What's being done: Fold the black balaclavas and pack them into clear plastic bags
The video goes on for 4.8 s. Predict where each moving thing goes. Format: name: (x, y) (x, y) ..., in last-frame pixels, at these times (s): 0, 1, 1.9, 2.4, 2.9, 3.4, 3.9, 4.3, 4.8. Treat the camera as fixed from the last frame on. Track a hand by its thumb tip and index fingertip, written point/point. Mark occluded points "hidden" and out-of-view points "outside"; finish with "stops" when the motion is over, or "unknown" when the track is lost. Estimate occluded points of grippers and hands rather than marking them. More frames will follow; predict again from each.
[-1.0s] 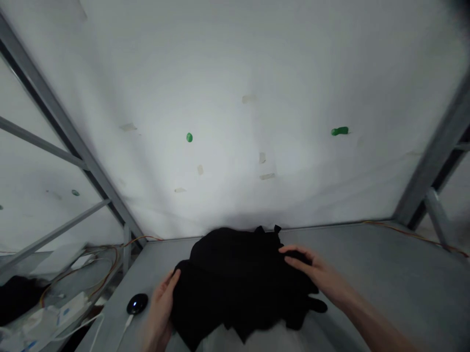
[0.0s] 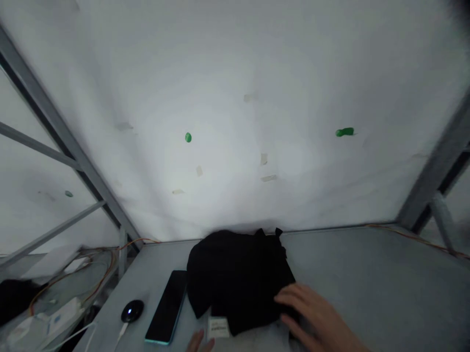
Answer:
black balaclava: (242, 288) (245, 281) (253, 267) (257, 268) (257, 268) (260, 270) (255, 265) (253, 254) (250, 259)
right hand: (279, 312)/(269, 299) (292, 279)/(278, 274) (269, 276)/(263, 256) outside/(258, 313) (319, 299)/(299, 279) (318, 292)/(308, 288) (302, 273)/(297, 268) (282, 239)/(272, 228) (299, 264)/(297, 266)

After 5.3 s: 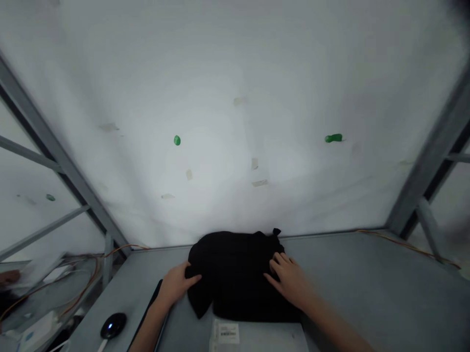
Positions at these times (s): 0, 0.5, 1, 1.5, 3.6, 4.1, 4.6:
black balaclava: (235, 268) (253, 270) (257, 269) (250, 268) (252, 274) (258, 285) (236, 307)
clear plastic bag: (258, 337) (258, 337) (258, 337) (258, 337) (258, 337) (237, 252) (244, 268)
left hand: (200, 274)/(195, 270) (233, 250)/(238, 249) (242, 263)/(242, 257) (222, 262)/(215, 265) unknown
right hand: (268, 272)/(272, 275) (277, 266)/(278, 271) (283, 260)/(285, 266) (298, 250)/(297, 257) (291, 291)/(268, 264) (291, 278)/(277, 258) (254, 322)/(238, 308)

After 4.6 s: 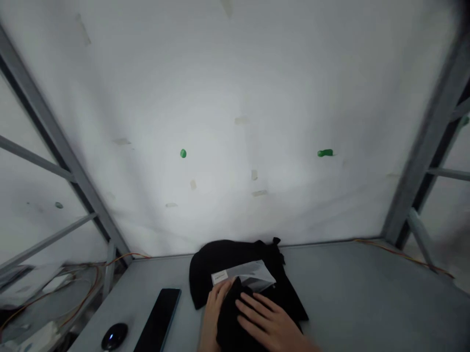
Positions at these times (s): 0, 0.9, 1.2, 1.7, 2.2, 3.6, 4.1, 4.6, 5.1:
black balaclava: (239, 315) (241, 295) (240, 290) (237, 287) (236, 282) (271, 242) (335, 270) stops
black balaclava: (246, 266) (246, 266) (246, 266) (246, 266) (246, 266) (246, 266) (242, 290) (244, 288) (245, 279)
clear plastic bag: (246, 277) (238, 275) (237, 274) (239, 276) (236, 277) (270, 240) (332, 268) stops
left hand: (224, 302)/(236, 280) (216, 306)/(225, 276) (218, 306)/(229, 278) (213, 309)/(228, 280) (212, 304)/(221, 279) (210, 318)/(214, 307) (221, 310)/(230, 307) (217, 292)/(221, 295) (220, 280)/(222, 274)
right hand: (256, 329)/(241, 315) (240, 299)/(233, 288) (239, 298)/(234, 281) (236, 312)/(227, 297) (256, 281)/(245, 255) (288, 261)/(279, 250) (305, 318)/(289, 302) (291, 302)/(287, 306) (290, 291)/(282, 282)

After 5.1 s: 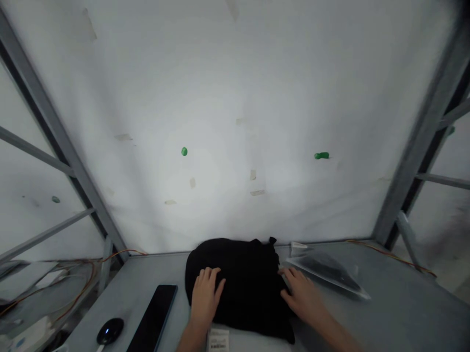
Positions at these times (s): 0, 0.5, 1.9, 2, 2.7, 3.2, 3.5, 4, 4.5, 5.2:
black balaclava: (241, 276) (231, 275) (246, 281) (246, 282) (251, 279) (252, 279) (249, 275) (243, 275) (250, 281) (242, 282)
left hand: (217, 277)/(218, 272) (192, 277)/(188, 285) (231, 302)/(229, 301) (239, 306)/(236, 306) (229, 283)/(228, 285) (285, 292)/(292, 285) (231, 275)/(222, 270) (212, 277)/(209, 269) (229, 309)/(243, 287) (226, 289)/(223, 300)
right hand: (284, 288)/(276, 279) (261, 295)/(253, 282) (276, 283)/(268, 283) (275, 284)/(268, 284) (293, 268)/(286, 267) (285, 267)/(279, 266) (281, 270)/(277, 273) (283, 273)/(278, 274) (238, 260)/(234, 252) (248, 278)/(238, 269)

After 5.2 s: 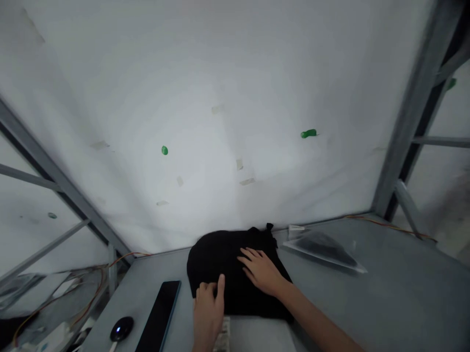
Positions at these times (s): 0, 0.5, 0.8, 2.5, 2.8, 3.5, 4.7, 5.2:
black balaclava: (241, 272) (254, 270) (255, 271) (248, 275) (247, 273) (242, 303) (228, 288) (231, 283)
clear plastic bag: (256, 334) (256, 334) (256, 334) (256, 334) (251, 301) (246, 270) (226, 270) (225, 274)
left hand: (224, 281)/(223, 291) (241, 274)/(235, 269) (297, 286)/(297, 280) unknown
right hand: (246, 268)/(236, 260) (280, 250)/(271, 251) (283, 253)/(281, 251) (283, 297)/(258, 274) (278, 282)/(263, 264) (255, 308)/(250, 294) (237, 305)/(224, 280) (234, 282)/(230, 272)

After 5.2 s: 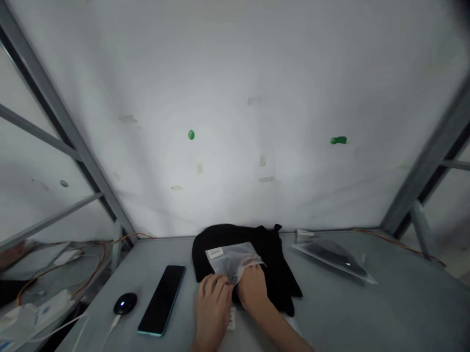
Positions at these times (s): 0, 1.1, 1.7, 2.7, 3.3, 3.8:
black balaclava: (236, 274) (236, 268) (240, 262) (243, 262) (246, 269) (237, 266)
clear plastic bag: (234, 264) (230, 263) (235, 256) (243, 260) (248, 264) (236, 264)
left hand: (227, 288)/(235, 290) (260, 281)/(255, 255) (247, 272)/(252, 259) (215, 273)/(230, 253) (218, 288)/(228, 284) (210, 285)/(216, 279)
right hand: (240, 273)/(236, 264) (267, 265)/(257, 259) (269, 267)/(260, 263) (270, 269)/(259, 265) (235, 298)/(229, 285) (261, 273)/(257, 274)

